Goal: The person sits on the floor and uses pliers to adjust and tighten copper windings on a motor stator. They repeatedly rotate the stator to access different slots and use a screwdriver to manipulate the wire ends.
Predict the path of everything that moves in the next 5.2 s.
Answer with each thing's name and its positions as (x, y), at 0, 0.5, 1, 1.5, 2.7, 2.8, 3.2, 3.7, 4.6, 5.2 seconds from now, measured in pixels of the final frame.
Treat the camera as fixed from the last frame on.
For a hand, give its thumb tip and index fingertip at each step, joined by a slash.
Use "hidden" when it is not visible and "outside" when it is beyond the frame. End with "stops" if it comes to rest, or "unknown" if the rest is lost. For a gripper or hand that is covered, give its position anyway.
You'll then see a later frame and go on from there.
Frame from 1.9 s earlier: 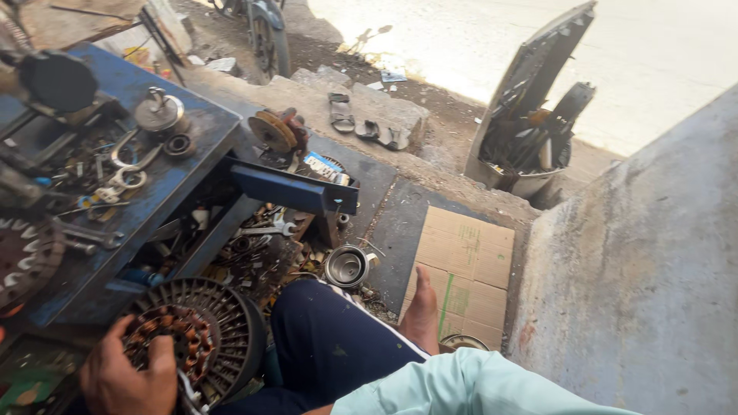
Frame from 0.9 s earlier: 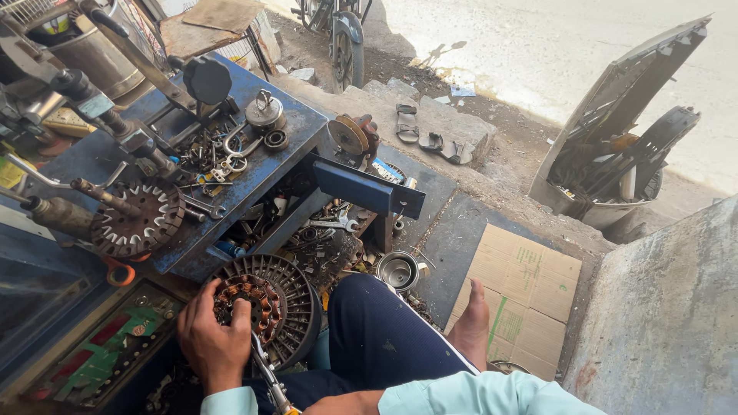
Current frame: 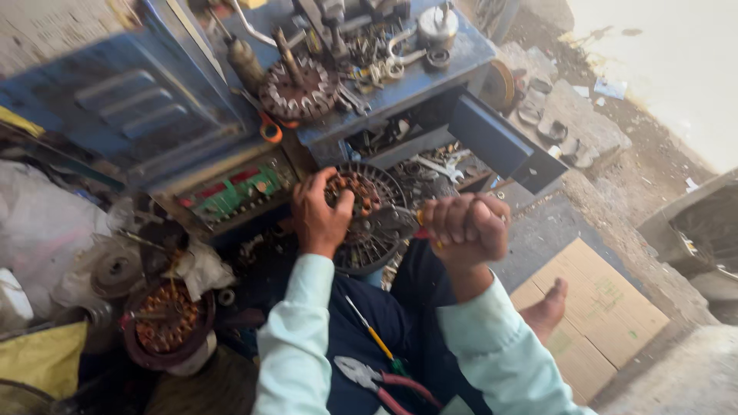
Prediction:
snips with yellow and red handles: (420, 221) (369, 296) (373, 270) (398, 231) (404, 220) (399, 233) (376, 297) (382, 251) (509, 288) (423, 312)
left hand: (343, 184)/(332, 167) (332, 183)/(331, 172) (320, 188)/(321, 175) (312, 182)/(316, 173) (327, 179)/(333, 172) (327, 181)/(337, 173) (326, 178)/(336, 172) (323, 188)/(333, 183) (311, 244)/(321, 241) (418, 309)/(414, 287)
right hand: (486, 216)/(476, 239) (362, 367)/(378, 361) (397, 329)/(406, 325) (471, 213)/(458, 230) (434, 190)/(435, 217) (433, 236)/(420, 229) (362, 353)/(388, 354) (386, 298)/(403, 297) (609, 308)/(587, 318) (454, 364)/(454, 338)

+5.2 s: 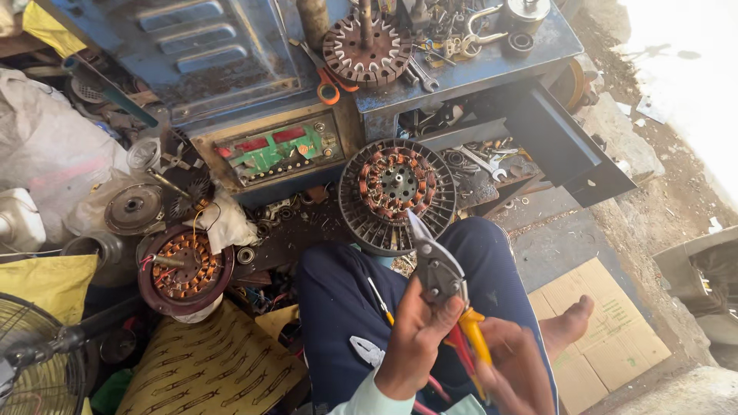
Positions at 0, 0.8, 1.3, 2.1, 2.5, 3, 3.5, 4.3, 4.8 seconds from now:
snips with yellow and red handles: (454, 304) (472, 269) (457, 266) (456, 281) (457, 269) (465, 253) (462, 257) (464, 263) (459, 249)
left hand: (456, 300)/(452, 278) (475, 289)/(472, 270) (444, 284)/(419, 260) (402, 229)/(394, 181) (401, 228)/(393, 180) (403, 231)/(397, 184) (403, 231)/(396, 185) (401, 233)/(396, 188) (405, 230)/(400, 181)
right hand: (476, 362)/(479, 336) (504, 304)/(507, 271) (480, 297)/(485, 266) (467, 310)/(471, 287) (467, 298)/(475, 279) (495, 266)/(496, 246) (491, 267)/(495, 250) (484, 273)/(485, 262) (487, 251)/(490, 241)

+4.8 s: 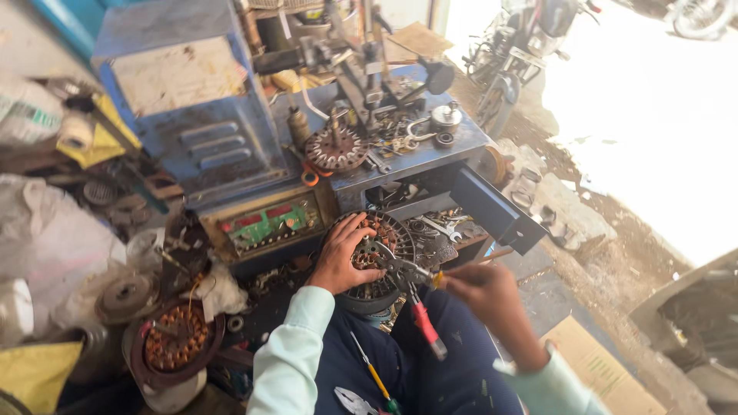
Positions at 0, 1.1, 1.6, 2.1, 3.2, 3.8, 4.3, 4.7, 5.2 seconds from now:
copper-wound motor stator with grey core: (369, 250) (371, 245) (364, 242) (362, 243) (368, 235) (362, 233) (371, 238) (372, 239) (365, 232)
snips with yellow and red handles: (424, 285) (427, 294) (427, 294) (423, 290) (414, 277) (422, 241) (414, 285) (411, 287) (425, 242)
left hand: (380, 274)/(372, 233) (382, 273)/(373, 232) (378, 272)/(366, 232) (379, 270)/(364, 232) (373, 215)/(357, 206) (358, 223)/(352, 211) (372, 226)/(364, 213) (371, 224)/(364, 211) (364, 225)/(358, 211)
right hand: (446, 283)/(449, 276) (432, 349)/(473, 302) (441, 334)/(465, 301) (443, 329)/(452, 297) (437, 330)/(441, 328) (470, 216)/(471, 246) (433, 312)/(431, 318) (425, 337)/(426, 338) (472, 211)/(463, 242)

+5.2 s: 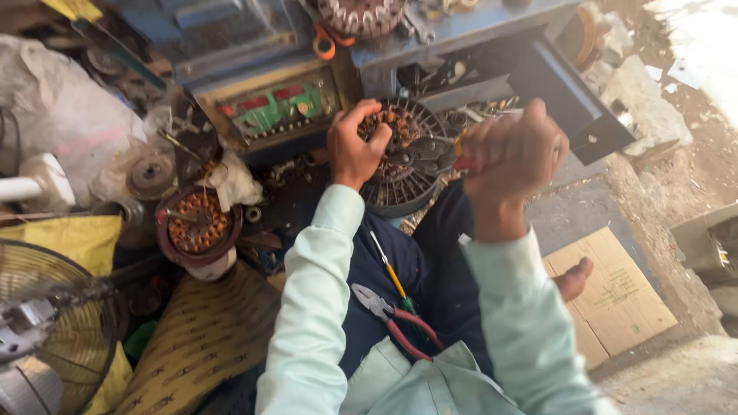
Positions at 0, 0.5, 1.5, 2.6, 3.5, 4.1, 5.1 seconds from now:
copper-wound motor stator with grey core: (387, 133) (392, 142) (386, 136) (395, 132) (390, 145) (388, 149) (385, 143)
snips with yellow and red handles: (459, 154) (446, 200) (458, 151) (454, 241) (475, 217) (465, 202) (469, 200)
left hand: (386, 124)/(380, 105) (392, 127)/(382, 110) (380, 124)/(374, 106) (380, 135)/(378, 128) (410, 188)/(373, 108) (400, 186)/(380, 113) (402, 179)/(374, 111)
right hand: (534, 116)/(511, 159) (459, 209)/(464, 217) (537, 103)/(517, 140) (470, 267)/(470, 260) (495, 236)/(489, 221) (485, 227)/(473, 219) (449, 210)/(479, 232)

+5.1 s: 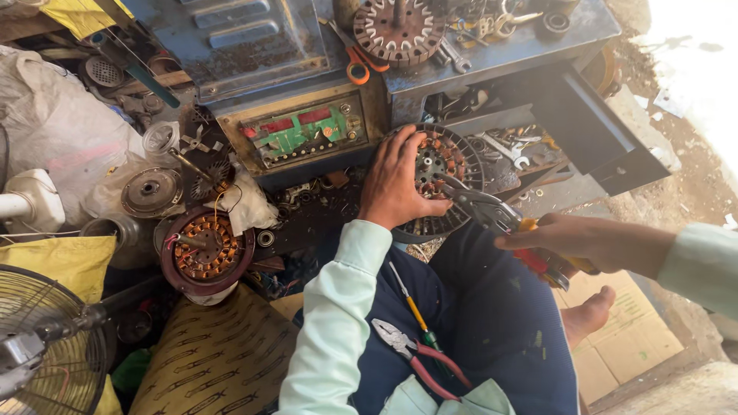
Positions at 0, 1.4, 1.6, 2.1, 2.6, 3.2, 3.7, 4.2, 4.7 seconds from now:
copper-wound motor stator with grey core: (429, 167) (427, 166) (426, 165) (426, 164) (425, 163) (422, 168) (422, 170) (426, 165) (413, 166)
snips with yellow and red handles: (519, 231) (501, 231) (520, 235) (513, 228) (505, 218) (499, 224) (504, 234) (515, 220) (483, 232)
right hand: (498, 240)/(528, 264) (521, 254)/(522, 230) (541, 255)/(545, 235) (528, 252)/(532, 228) (544, 224)/(534, 215) (536, 234)/(528, 223) (510, 254)/(511, 234) (504, 248)/(534, 259) (515, 299)/(541, 278)

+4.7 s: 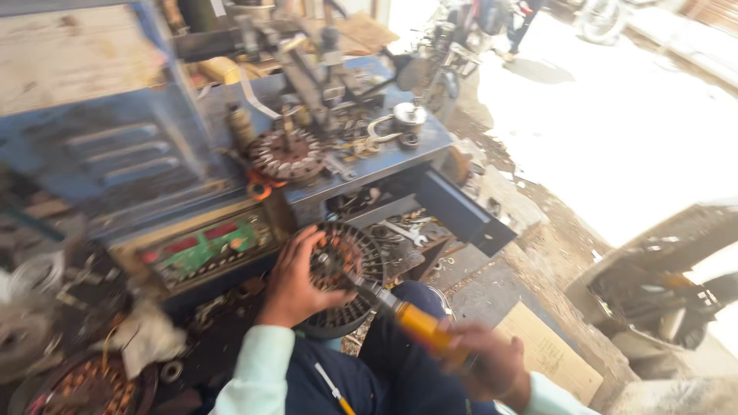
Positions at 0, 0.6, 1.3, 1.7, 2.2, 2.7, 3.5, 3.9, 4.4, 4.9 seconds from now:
copper-wound motor stator with grey core: (329, 262) (338, 261) (336, 259) (331, 256) (333, 257) (339, 258) (343, 263) (344, 263) (342, 258) (350, 261)
snips with yellow and red handles: (399, 309) (382, 344) (387, 330) (397, 297) (412, 263) (398, 322) (412, 271) (395, 335) (414, 261) (373, 365)
left hand: (354, 296)/(322, 235) (346, 293)/(330, 239) (333, 242)/(307, 227) (325, 246)/(308, 234) (332, 247)/(316, 229) (330, 244)/(316, 227) (342, 253)/(336, 232) (337, 250)/(326, 229) (336, 252)/(327, 232) (345, 248)/(334, 230)
right hand: (442, 365)/(454, 340) (398, 382)/(413, 384) (405, 380)/(418, 380) (440, 307)/(436, 329) (457, 240)/(453, 259) (418, 388)/(420, 386) (458, 247)/(447, 268) (401, 401)/(418, 402) (458, 214)/(451, 242) outside

